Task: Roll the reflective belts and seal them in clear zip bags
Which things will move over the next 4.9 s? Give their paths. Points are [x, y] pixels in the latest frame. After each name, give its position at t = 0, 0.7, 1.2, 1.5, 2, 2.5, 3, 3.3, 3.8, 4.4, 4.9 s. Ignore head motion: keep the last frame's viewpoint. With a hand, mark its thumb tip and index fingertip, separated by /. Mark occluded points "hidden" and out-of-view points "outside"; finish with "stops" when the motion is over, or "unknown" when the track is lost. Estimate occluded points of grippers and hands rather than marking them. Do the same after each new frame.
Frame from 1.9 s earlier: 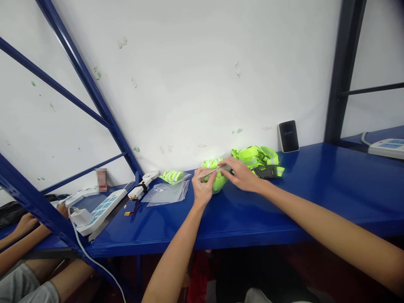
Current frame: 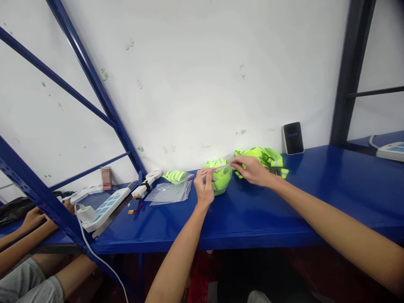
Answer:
neon reflective belt packed in a clear zip bag: [220, 180] [221, 180] [221, 183] [219, 182] [188, 166] stops
neon yellow reflective belt: [260, 157] [260, 157] [260, 157] [260, 157] [260, 157] [253, 166] [241, 128] [227, 108] [221, 139] [215, 170] [221, 168]
left hand: [210, 171]/[215, 170] [207, 172]/[215, 166] [214, 172]/[218, 171] [206, 172]/[208, 167] [223, 187]/[225, 187] [209, 180]/[209, 178] [181, 187]/[181, 186] [189, 195]/[188, 191] unknown
right hand: [233, 165]/[231, 167] [230, 168]/[228, 168] [226, 172]/[221, 173] [218, 168]/[214, 171] [212, 152]/[213, 145] [248, 160]/[242, 153] [237, 90]/[235, 88] [237, 64]/[238, 62] [223, 127]/[223, 125] [226, 186]/[221, 184] [230, 167]/[230, 167]

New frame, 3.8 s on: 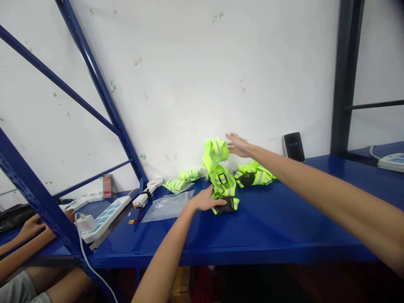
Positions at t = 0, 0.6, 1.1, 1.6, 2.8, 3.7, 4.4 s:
neon yellow reflective belt: [225, 151] [220, 181] [226, 179] [230, 182] [221, 187] [229, 188] [236, 190]
right hand: [226, 137]/[226, 135] [230, 196]/[224, 195] [233, 177]/[234, 177] [238, 170]/[237, 171] unknown

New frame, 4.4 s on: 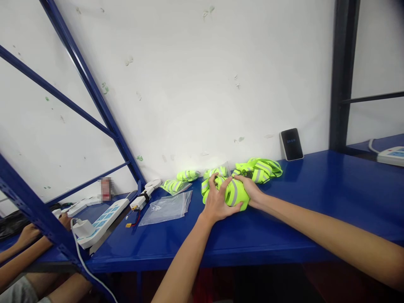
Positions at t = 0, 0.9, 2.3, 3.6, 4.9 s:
neon yellow reflective belt: [229, 192] [223, 186] [223, 192] [228, 182] [226, 190]
left hand: [241, 204]/[231, 178] [218, 184]/[206, 171] [218, 187]/[214, 174] [227, 192]/[222, 176] [223, 193]/[221, 188]
right hand: [234, 176]/[232, 180] [227, 179]/[223, 175] [228, 187]/[221, 169] [233, 170]/[231, 158] [225, 181]/[218, 179]

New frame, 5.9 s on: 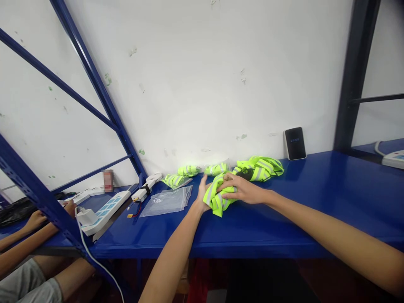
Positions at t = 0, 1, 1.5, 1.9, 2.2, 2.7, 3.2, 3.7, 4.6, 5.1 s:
neon yellow reflective belt: [220, 193] [221, 191] [222, 193] [230, 188] [232, 188] [232, 189] [232, 178] [232, 186] [226, 190] [232, 179]
clear zip bag: [166, 201] [166, 201] [166, 201] [166, 201] [166, 201] [166, 201] [166, 201] [168, 202] [177, 193] [196, 186]
right hand: [224, 198]/[216, 194] [226, 196]/[220, 178] [222, 194]/[219, 187] [226, 185]/[221, 180] [226, 184]/[225, 175] [228, 182]/[223, 179] [233, 178]/[236, 161] [233, 186]/[227, 175] [231, 191]/[223, 181] [233, 179]/[232, 171]

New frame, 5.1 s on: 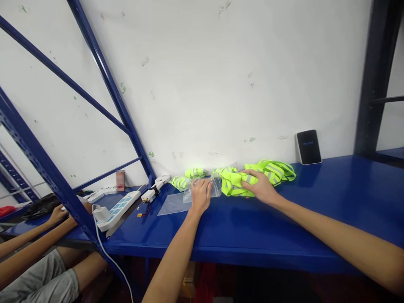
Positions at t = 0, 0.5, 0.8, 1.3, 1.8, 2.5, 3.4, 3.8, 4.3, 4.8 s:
neon yellow reflective belt: [238, 183] [233, 190] [237, 190] [237, 190] [239, 194] [233, 186] [227, 185] [225, 186] [225, 186] [226, 193]
clear zip bag: [202, 189] [202, 190] [204, 193] [205, 196] [208, 193] [216, 180] [218, 181] [219, 181] [220, 183] [223, 189]
left hand: [211, 183]/[213, 180] [215, 185]/[219, 178] [222, 191]/[223, 178] [229, 199]/[225, 179] [227, 197]/[226, 179] [225, 191]/[223, 196] [226, 194]/[224, 203] [220, 194]/[220, 197] [224, 193]/[223, 197] [216, 190]/[214, 196]
right hand: [240, 183]/[238, 175] [238, 189]/[234, 180] [239, 185]/[236, 179] [240, 186]/[236, 181] [238, 195]/[239, 185] [237, 186]/[238, 179] [231, 189]/[228, 182] [230, 191]/[227, 183] [229, 187]/[229, 174] [227, 205]/[221, 181]

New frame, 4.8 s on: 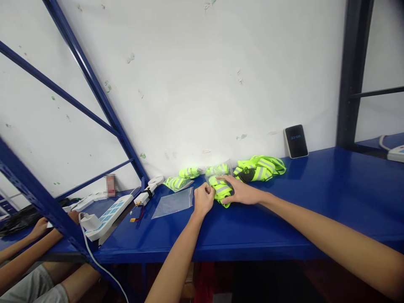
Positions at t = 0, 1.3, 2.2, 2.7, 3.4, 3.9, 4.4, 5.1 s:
neon yellow reflective belt: [221, 190] [219, 187] [216, 186] [217, 182] [210, 188] [210, 195] [212, 199] [214, 198]
clear zip bag: [218, 187] [219, 188] [217, 187] [216, 182] [212, 186] [214, 192] [213, 196] [214, 196]
left hand: [211, 188]/[210, 195] [220, 189]/[215, 181] [220, 191]/[226, 188] [226, 184]/[225, 175] [218, 174]/[219, 173] [225, 179]/[225, 180] [221, 177]/[221, 182] [226, 180]/[227, 183]
right hand: [223, 203]/[216, 179] [230, 189]/[228, 186] [228, 177]/[226, 185] [225, 180]/[220, 173] [226, 178]/[224, 177] [227, 179]/[223, 181] [225, 183]/[223, 183] [230, 175]/[224, 177]

